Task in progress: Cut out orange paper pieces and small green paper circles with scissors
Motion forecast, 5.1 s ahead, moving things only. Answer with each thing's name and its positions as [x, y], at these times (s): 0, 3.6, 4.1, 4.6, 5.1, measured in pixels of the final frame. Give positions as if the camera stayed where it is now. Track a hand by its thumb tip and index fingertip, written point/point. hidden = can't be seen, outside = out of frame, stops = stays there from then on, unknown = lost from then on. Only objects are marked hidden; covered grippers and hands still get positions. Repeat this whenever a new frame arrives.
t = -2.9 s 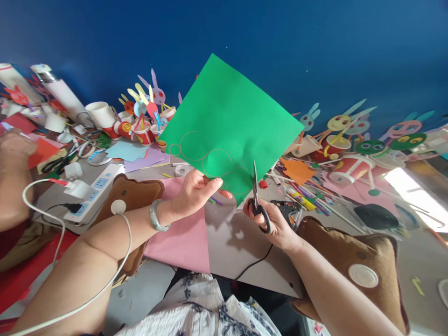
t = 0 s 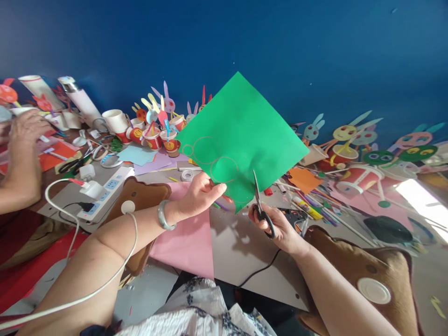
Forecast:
green paper sheet with drawn circles: [241, 142] [267, 187] [281, 178] [287, 176] [288, 175]
black-handled scissors: [260, 206] [319, 192] [354, 199] [357, 207] [360, 208]
right hand: [259, 221]/[254, 223] [281, 187]/[288, 182] [300, 188]/[307, 181] [307, 190]/[313, 185] [314, 193]/[321, 190]

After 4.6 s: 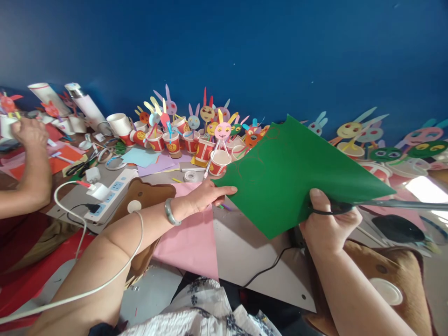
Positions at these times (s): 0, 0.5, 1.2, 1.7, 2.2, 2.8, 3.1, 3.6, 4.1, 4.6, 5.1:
green paper sheet with drawn circles: [290, 175] [292, 174] [276, 185] [267, 193] [262, 199] [269, 202] [270, 195] [264, 201] [261, 198] [257, 187] [264, 181]
black-handled scissors: [364, 205] [367, 207] [378, 199] [342, 188] [312, 192] [289, 210] [260, 225] [260, 220] [260, 222] [243, 233] [241, 237]
left hand: [241, 188]/[225, 193] [238, 185]/[233, 197] [238, 188]/[231, 196] [233, 188]/[227, 194] [229, 190]/[224, 195] [240, 192]/[228, 195] [241, 191]/[230, 200] [234, 190]/[223, 193] [242, 188]/[228, 192] [239, 184]/[236, 189] unknown
right hand: [312, 189]/[317, 184] [319, 192]/[326, 188] [329, 188]/[344, 183] [309, 188]/[318, 187] [304, 194]/[311, 191] [269, 220]/[266, 218] [261, 241]/[250, 250] [258, 231]/[250, 241] [259, 236]/[249, 245] [240, 235]/[234, 257] [236, 239]/[229, 267]

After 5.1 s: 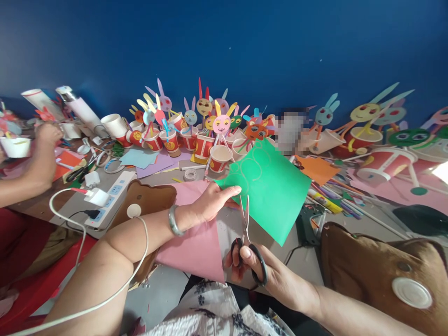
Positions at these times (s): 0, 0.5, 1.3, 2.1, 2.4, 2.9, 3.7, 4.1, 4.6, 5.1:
green paper sheet with drawn circles: [269, 177] [278, 170] [286, 171] [277, 176] [284, 175] [276, 172] [283, 172] [284, 177] [286, 175] [288, 173]
black-handled scissors: [246, 240] [246, 245] [247, 245] [247, 244] [247, 245] [249, 243] [262, 230] [263, 230] stops
right hand: [240, 244]/[235, 272] [241, 249]/[233, 273] [241, 252]/[236, 275] [241, 252]/[234, 276] [240, 253]/[233, 279] [242, 249]/[236, 269] [259, 239]/[245, 250] [261, 238]/[247, 250] [264, 239]/[248, 253] [264, 241]/[251, 251]

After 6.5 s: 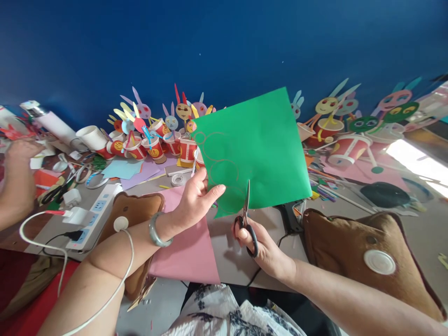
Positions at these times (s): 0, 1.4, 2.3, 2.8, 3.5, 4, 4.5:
green paper sheet with drawn circles: [251, 153] [244, 151] [241, 145] [246, 144] [247, 146] stops
black-handled scissors: [246, 218] [246, 214] [248, 209] [249, 208] [252, 208] stops
left hand: [229, 185]/[221, 173] [225, 183]/[218, 170] stops
right hand: [240, 229]/[241, 237] [240, 223]/[245, 232] [242, 221]/[249, 230] [244, 221]/[253, 227] [248, 221]/[257, 226] [250, 222]/[263, 227] [250, 222]/[265, 227]

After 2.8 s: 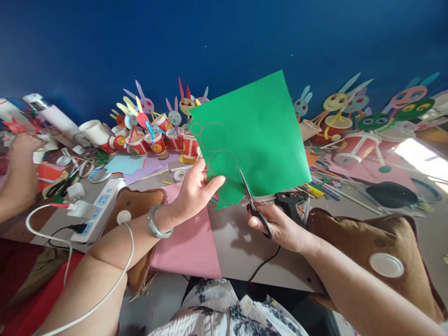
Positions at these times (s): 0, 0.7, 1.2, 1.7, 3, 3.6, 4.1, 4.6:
green paper sheet with drawn circles: [252, 140] [254, 142] [254, 144] [253, 145] [251, 159] [256, 154] [247, 154] [247, 157]
left hand: [228, 177]/[220, 164] [229, 177]/[223, 163] [229, 178]/[223, 164] [229, 178]/[223, 164] [236, 187]/[233, 170] [237, 188]/[231, 174] [238, 190]/[228, 180] [240, 196]/[230, 185]
right hand: [248, 218]/[256, 225] [252, 218]/[261, 223] [254, 219]/[266, 224] [254, 220]/[268, 225] [258, 226]/[256, 230] [260, 228]/[256, 230] [262, 226]/[259, 232] [265, 223]/[260, 233]

